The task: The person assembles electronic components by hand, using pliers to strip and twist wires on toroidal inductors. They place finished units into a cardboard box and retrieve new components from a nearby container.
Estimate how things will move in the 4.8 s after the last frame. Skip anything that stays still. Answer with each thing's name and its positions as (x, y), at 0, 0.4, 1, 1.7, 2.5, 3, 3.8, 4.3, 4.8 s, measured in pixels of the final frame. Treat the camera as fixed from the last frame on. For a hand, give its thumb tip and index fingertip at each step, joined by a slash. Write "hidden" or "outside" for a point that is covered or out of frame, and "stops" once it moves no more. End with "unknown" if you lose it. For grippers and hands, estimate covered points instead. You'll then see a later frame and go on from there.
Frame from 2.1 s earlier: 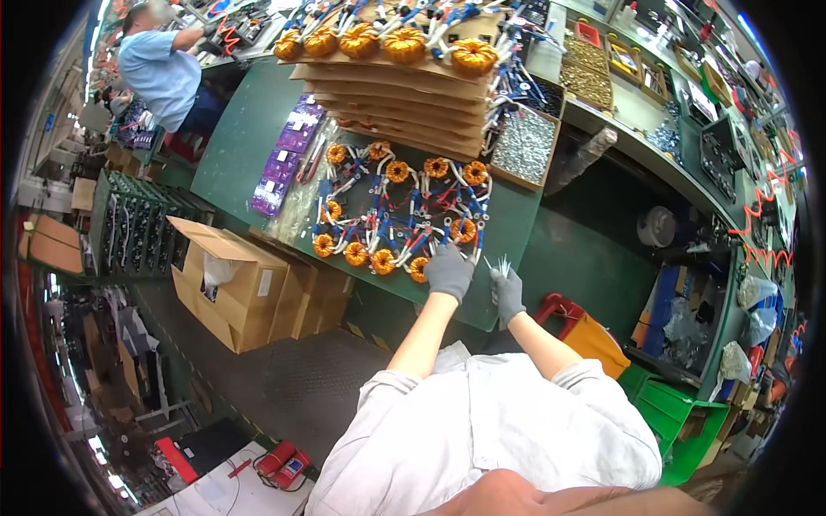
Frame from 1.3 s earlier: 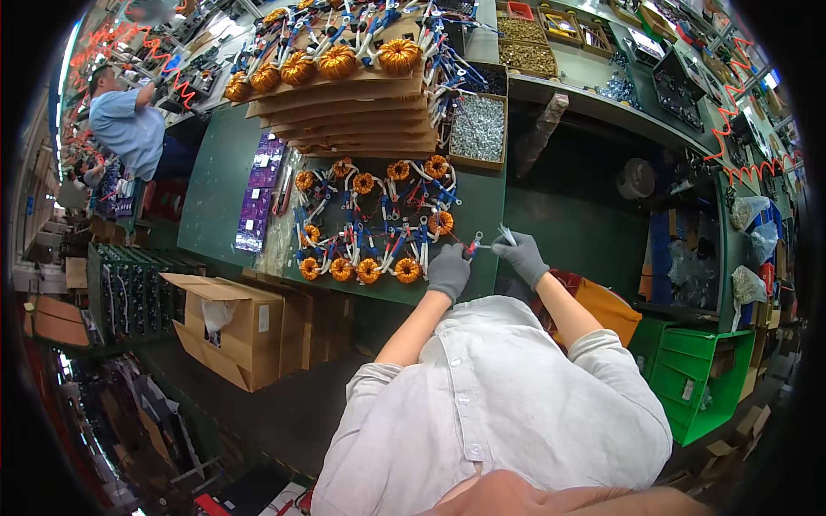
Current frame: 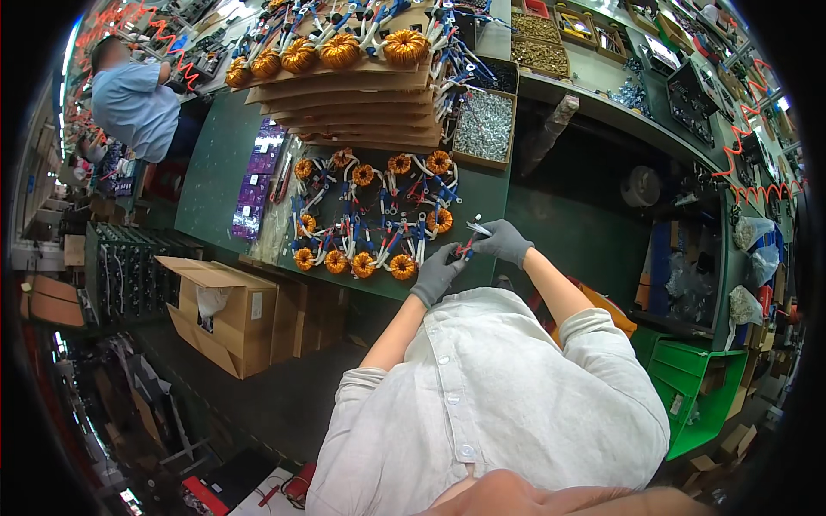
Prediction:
bunch of white cable ties: (480, 230) (469, 235) (468, 236) (481, 230) (486, 219) (447, 230) (430, 231) (434, 228) (432, 223)
left hand: (463, 261)/(458, 245) (462, 260)/(455, 245) (458, 266)/(458, 269) (462, 254)/(460, 254) (441, 246)/(434, 236) (417, 245)/(407, 233) (429, 251)/(420, 237) (419, 248)/(415, 241) (419, 247)/(422, 248)
right hand: (475, 248)/(475, 246) (464, 251)/(466, 248) (456, 252)/(461, 250) (468, 239)/(467, 244) (476, 223)/(476, 227) (444, 241)/(445, 241) (428, 244)/(429, 239) (429, 241)/(431, 236) (424, 235)/(426, 235)

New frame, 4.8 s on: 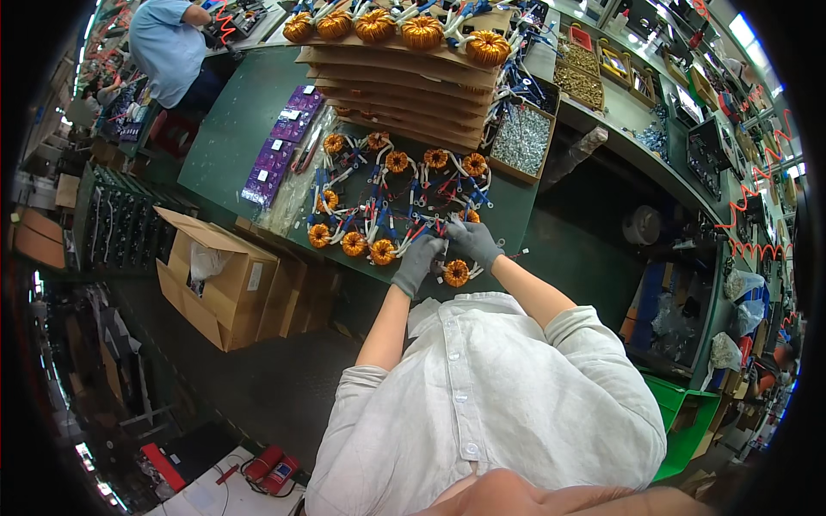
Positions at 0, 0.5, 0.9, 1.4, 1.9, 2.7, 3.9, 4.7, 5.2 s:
bunch of white cable ties: (456, 222) (462, 217) (463, 217) (465, 219) (465, 222) (469, 219) (417, 221) (421, 217) (419, 225)
left hand: (441, 243)/(442, 245) (442, 240)/(442, 238) (443, 240)/(442, 239) (443, 243)/(442, 243) (442, 241)/(441, 240) (429, 243)/(425, 228) (416, 240)/(409, 229) (410, 245)/(405, 233) (411, 242)/(409, 239)
right hand: (446, 233)/(446, 233) (450, 226)/(452, 226) (450, 229)/(451, 228) (451, 229)/(453, 229) (451, 233)/(451, 233) (460, 226)/(461, 228) (420, 233)/(426, 227) (420, 234)/(427, 229) (417, 238)/(424, 233)

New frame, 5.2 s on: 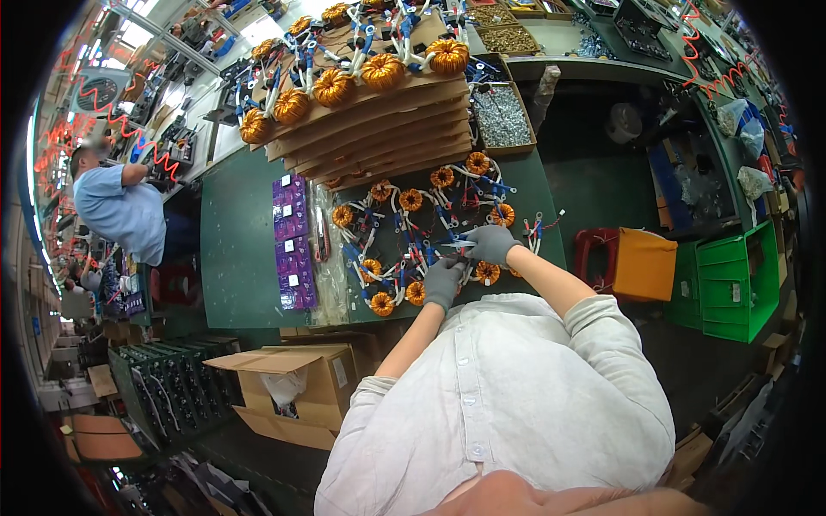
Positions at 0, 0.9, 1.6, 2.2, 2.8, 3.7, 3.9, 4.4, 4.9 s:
bunch of white cable ties: (461, 244) (470, 230) (466, 226) (468, 229) (469, 228) (462, 241) (467, 225) (452, 235) (446, 231)
left hand: (462, 262)/(457, 261) (466, 261)/(465, 257) (464, 259)/(465, 259) (464, 255)/(464, 257) (465, 255)/(465, 257) (471, 259)/(465, 248) (443, 264)/(430, 252) (436, 270)/(423, 259) (440, 268)/(426, 259)
right hand: (467, 257)/(469, 248) (465, 244)/(471, 247) (466, 237)/(467, 243) (465, 245)/(471, 247) (467, 244)/(473, 247) (466, 253)/(466, 248) (463, 235)/(470, 232) (449, 253)/(450, 251) (443, 254)/(447, 251)

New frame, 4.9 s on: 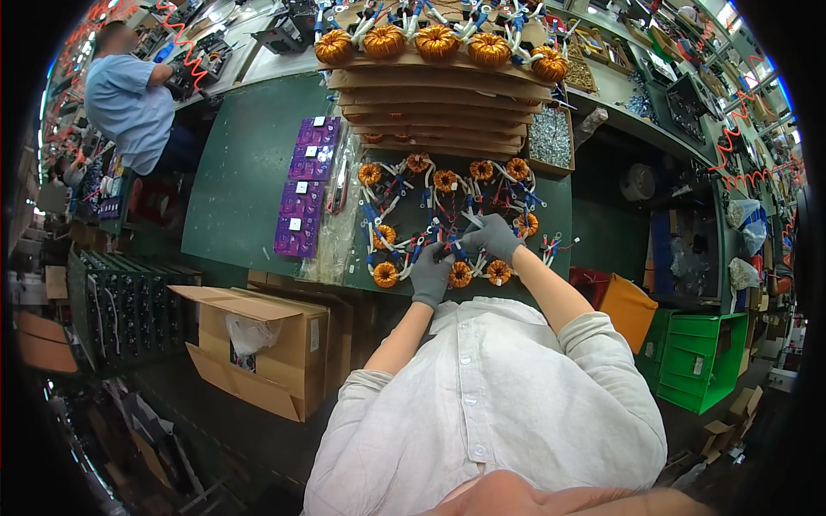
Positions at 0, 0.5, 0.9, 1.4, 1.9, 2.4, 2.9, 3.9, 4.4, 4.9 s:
bunch of white cable ties: (474, 221) (453, 230) (454, 229) (462, 225) (461, 225) (458, 238) (426, 234) (428, 239) (427, 238) (412, 245)
left hand: (452, 256)/(440, 243) (445, 254)/(440, 246) (445, 258)/(445, 261) (443, 254)/(445, 249) (443, 248)/(443, 247) (449, 252)/(444, 238) (408, 263)/(397, 243) (416, 262)/(405, 253) (415, 263)/(405, 254) (405, 267)/(402, 260)
right hand: (464, 242)/(467, 241) (448, 247)/(453, 244) (444, 248)/(449, 244) (450, 233)/(453, 243) (447, 237)/(449, 239) (450, 246)/(450, 246) (426, 242)/(425, 245) (425, 255)/(428, 252) (424, 256)/(428, 250) (414, 259)/(414, 251)

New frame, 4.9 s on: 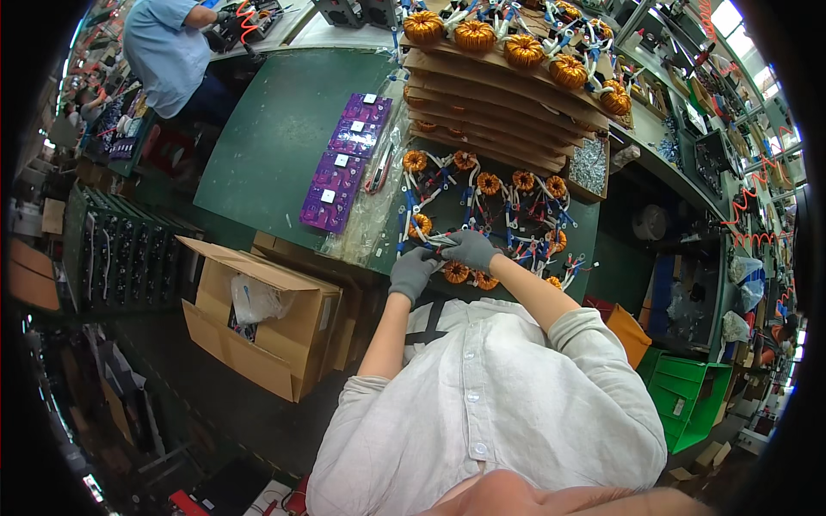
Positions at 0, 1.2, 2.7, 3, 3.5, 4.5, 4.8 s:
bunch of white cable ties: (443, 240) (448, 234) (459, 234) (472, 217) (474, 206) (456, 218) (457, 219)
left hand: (431, 261)/(427, 254) (438, 266)/(439, 263) (445, 257)/(444, 244) (443, 235)/(448, 222) (445, 237)/(444, 224) stops
right hand: (443, 254)/(443, 246) (438, 251)/(440, 247) (454, 244)/(456, 247) (470, 221)/(468, 225) (463, 218)/(465, 219) (450, 231)/(453, 231) (453, 232)/(455, 231)

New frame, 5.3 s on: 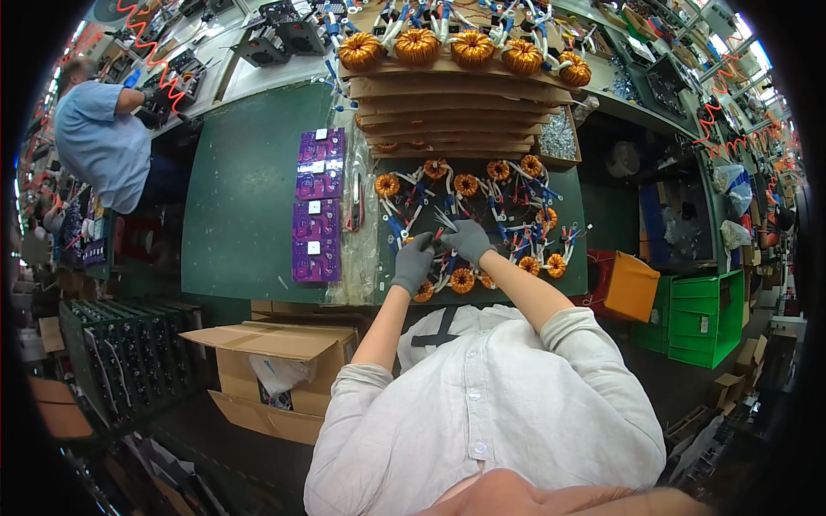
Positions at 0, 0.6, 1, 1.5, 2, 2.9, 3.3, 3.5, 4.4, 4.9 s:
bunch of white cable ties: (447, 223) (436, 232) (439, 227) (446, 222) (451, 221) (446, 210) (437, 204) (436, 208) (436, 200) (425, 204)
copper toroidal inductor with leads: (387, 186) (387, 186) (387, 186) (387, 186) (387, 186) (387, 186) (388, 201) stops
left hand: (428, 248)/(429, 234) (423, 253)/(417, 247) (433, 253)/(433, 253) (432, 251)/(432, 250) (432, 248)/(430, 249) (398, 215)/(401, 208) (409, 217)/(407, 202) (415, 219)/(415, 202) (414, 217)/(412, 201) (407, 217)/(406, 213)
right hand: (441, 238)/(445, 236) (432, 247)/(437, 243) (433, 243)/(436, 241) (438, 236)/(439, 238) (442, 234)/(444, 240) (445, 220)/(447, 224) (435, 212)/(436, 209) (435, 217)/(434, 212) (431, 210)/(430, 206) (418, 216)/(423, 210)

